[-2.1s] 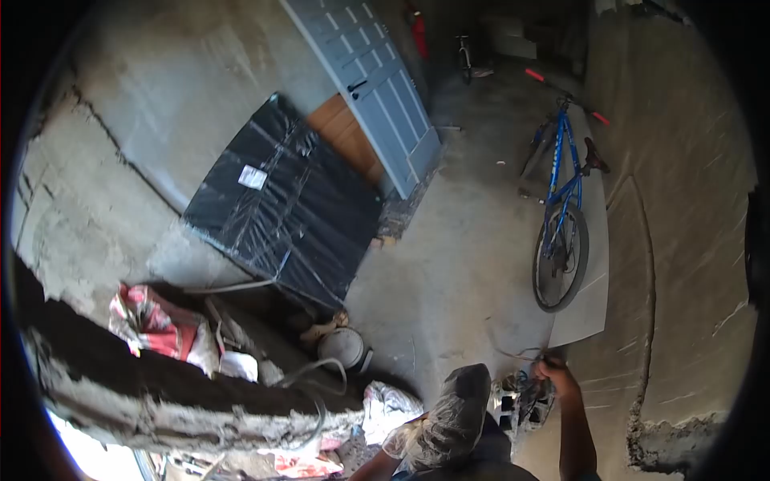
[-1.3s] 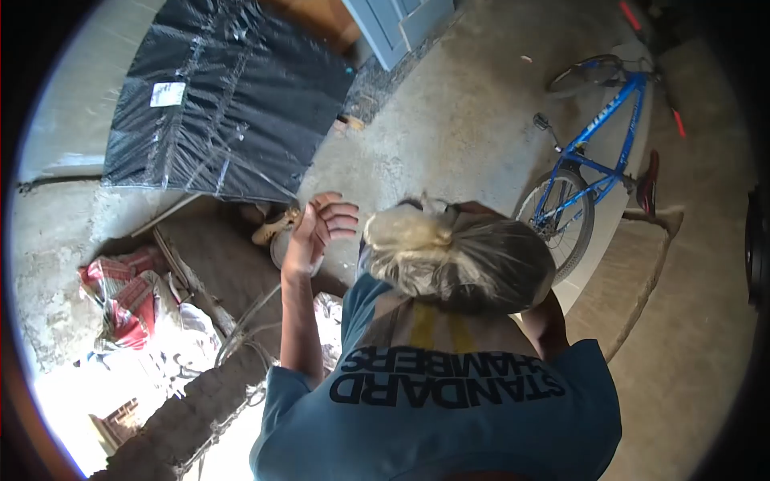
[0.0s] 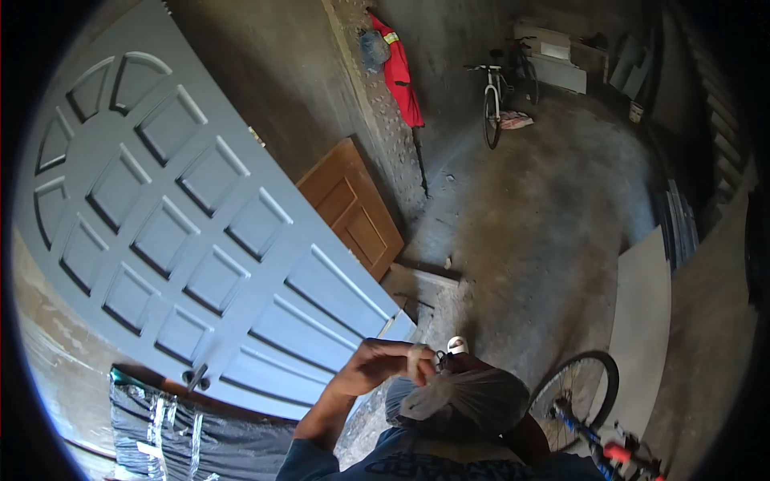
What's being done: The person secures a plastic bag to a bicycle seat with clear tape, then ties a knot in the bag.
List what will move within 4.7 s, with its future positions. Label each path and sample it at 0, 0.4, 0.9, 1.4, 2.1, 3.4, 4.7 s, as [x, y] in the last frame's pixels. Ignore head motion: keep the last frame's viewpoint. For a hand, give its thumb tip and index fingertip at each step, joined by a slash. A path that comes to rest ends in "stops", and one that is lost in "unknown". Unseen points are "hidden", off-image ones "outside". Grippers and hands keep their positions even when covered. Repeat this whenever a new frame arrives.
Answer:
knotted plastic bag with dark contents: [460, 400] [469, 195] [420, 109] [417, 94] [441, 109] [468, 109] [422, 179]
bundle of straps and cords: [456, 368] [499, 238] [491, 134] [430, 39] [431, 42] [421, 93] [469, 95]
left hand: [405, 366]/[428, 354] [435, 121]/[437, 114] [408, 42]/[406, 42] [406, 32]/[405, 32] [424, 46]/[418, 47] [452, 55]/[451, 53] [406, 136]/[406, 138]
right hand: [460, 368]/[453, 371] [496, 190]/[492, 199] [483, 114]/[484, 123] [416, 24]/[419, 28] [418, 36]/[417, 36] [399, 83]/[397, 86] [458, 76]/[459, 77]

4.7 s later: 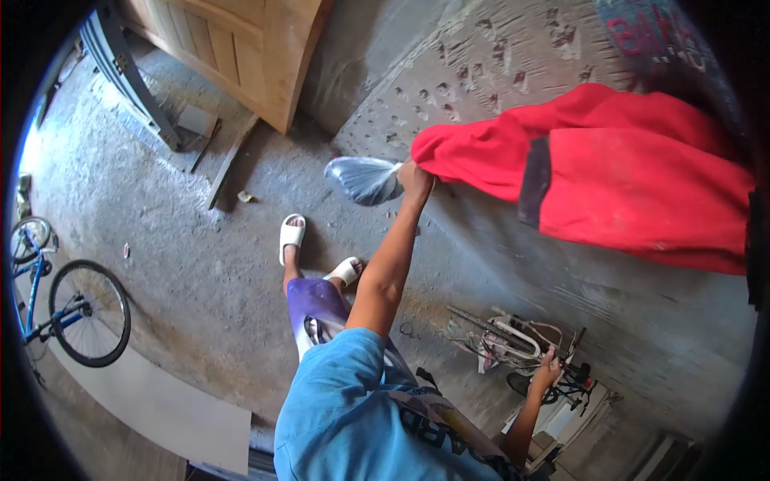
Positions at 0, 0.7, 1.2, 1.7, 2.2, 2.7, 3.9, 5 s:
bundle of straps and cords: [499, 349] [474, 326] [381, 297] [234, 171] [109, 127] outside outside [309, 40]
left hand: [433, 162]/[428, 160] [430, 171]/[423, 152] [350, 372]/[382, 258] [198, 259]/[216, 242] [122, 98]/[132, 102] outside outside outside
right hand: [551, 349]/[550, 347] [511, 321]/[511, 316] [400, 234]/[384, 227] [316, 34]/[304, 47] [254, 122]/[288, 76] outside outside [329, 8]/[336, 2]

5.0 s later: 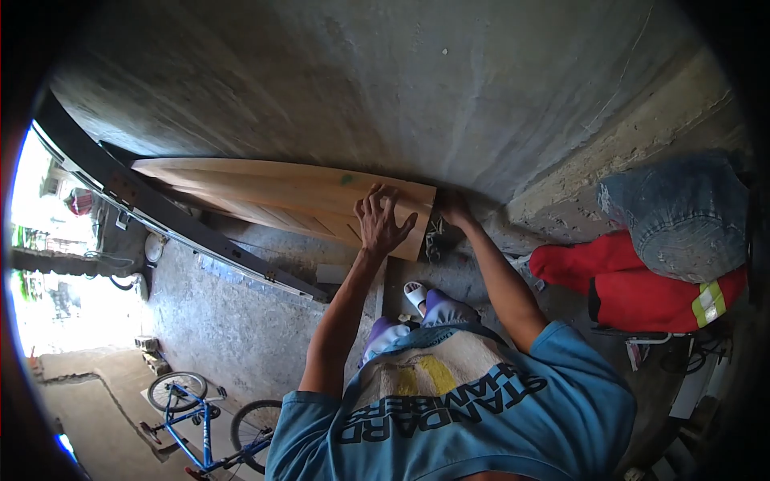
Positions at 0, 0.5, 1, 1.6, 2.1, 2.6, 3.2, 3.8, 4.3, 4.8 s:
bundle of straps and cords: [436, 234] [445, 221] [445, 221] hidden hidden hidden hidden hidden hidden hidden
wad of blue banknotes: hidden [472, 242] [287, 357] [226, 441] [171, 422] [129, 379] [98, 338] [88, 324] [80, 311] [79, 294]
left hand: [412, 217]/[396, 189] [399, 217]/[383, 195] [296, 368]/[288, 363] [231, 446]/[230, 447] [174, 421]/[173, 415] [130, 381]/[130, 377] [96, 340]/[97, 337] [88, 324]/[89, 325] [80, 312]/[81, 312] [78, 296]/[77, 294]
right hand: [432, 203]/[431, 193] [468, 219]/[457, 210] [277, 362]/[274, 344] [227, 442]/[225, 439] [170, 422]/[163, 419] [126, 377]/[125, 374] [97, 333]/[97, 331] [87, 321]/[87, 320] [79, 310]/[80, 309] [80, 293]/[79, 292]

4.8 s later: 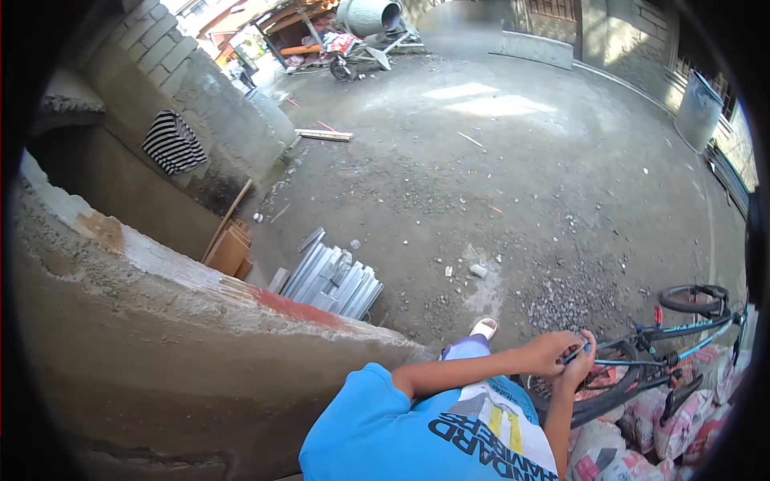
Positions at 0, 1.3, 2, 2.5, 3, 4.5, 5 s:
wad of blue banknotes: [575, 352] [655, 289] [654, 263] [663, 304] [669, 353] [730, 299] hidden
black and turquoise Kinetic bicycle: [668, 349] [668, 349] [684, 336] [686, 340] [684, 342] [686, 355] [690, 374]
right hand: [578, 341]/[583, 331] [659, 282]/[654, 289] [658, 250]/[654, 261] [649, 270]/[648, 272] [672, 354]/[667, 356] [730, 296]/[729, 298] unknown

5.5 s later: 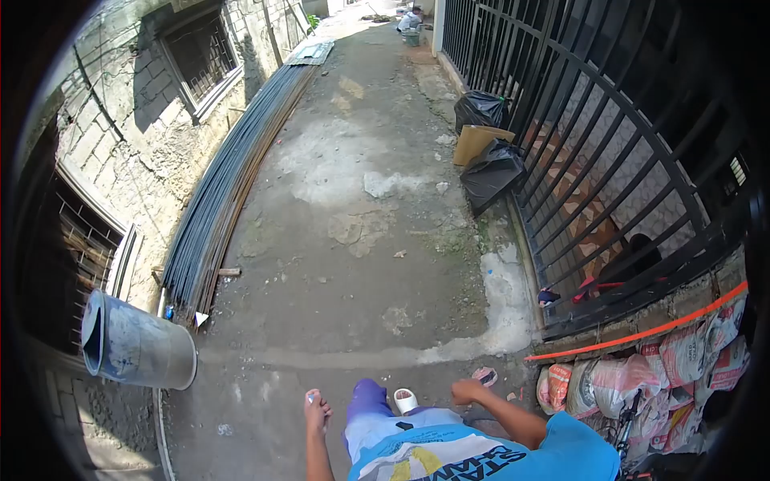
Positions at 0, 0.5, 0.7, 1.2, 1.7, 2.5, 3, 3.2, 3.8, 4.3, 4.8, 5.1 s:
wad of blue banknotes: [313, 398] [288, 182] [319, 101] [350, 75] [360, 49] [368, 36] [370, 31] [371, 29] [376, 16] [376, 14] [377, 8] [380, 6]
left hand: [316, 391]/[318, 392] [292, 178]/[295, 180] [324, 99]/[327, 100] [350, 74]/[354, 75] [358, 49]/[361, 50] [367, 35]/[366, 38] [368, 31]/[367, 34] [370, 28]/[370, 31] [376, 15]/[375, 17] [376, 14]/[376, 15] [377, 7]/[376, 8] [380, 6]/[379, 7]
right hand: [458, 398]/[459, 397] [405, 243]/[404, 242] [383, 185]/[383, 185] [372, 116]/[371, 117] [366, 67]/[367, 68] [368, 50]/[368, 51] [370, 32]/[370, 33] [371, 29]/[371, 30] [378, 19]/[377, 19] [377, 19]/[377, 19] [377, 9]/[377, 9] [380, 7]/[380, 7]

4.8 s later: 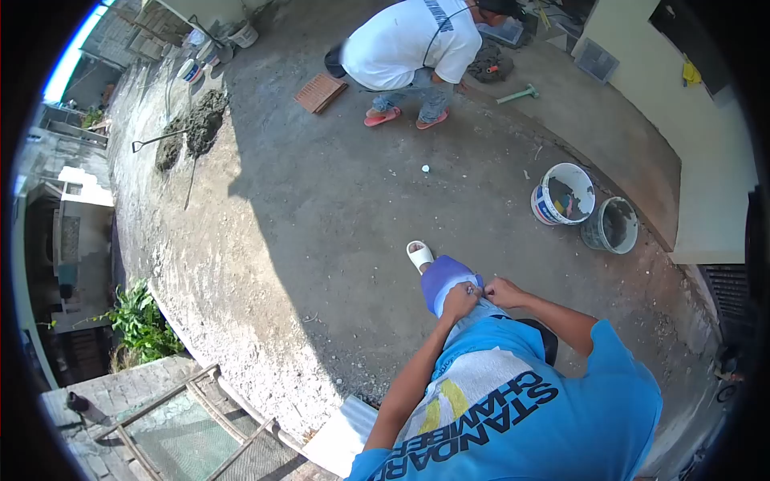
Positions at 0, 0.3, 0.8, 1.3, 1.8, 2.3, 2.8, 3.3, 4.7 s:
wad of blue banknotes: [470, 290] [351, 194] hidden hidden hidden hidden hidden hidden outside
left hand: [479, 289]/[473, 294] [352, 194]/[352, 200] [259, 112]/[263, 118] [229, 65]/[230, 69] [226, 28]/[227, 31] [228, 21]/[227, 24] outside/[247, 2] outside outside
right hand: [489, 299]/[491, 299] [357, 200]/[351, 195] [267, 118]/[272, 119] [229, 77]/[232, 78] [240, 40]/[243, 41] [254, 6]/[257, 7] outside outside outside

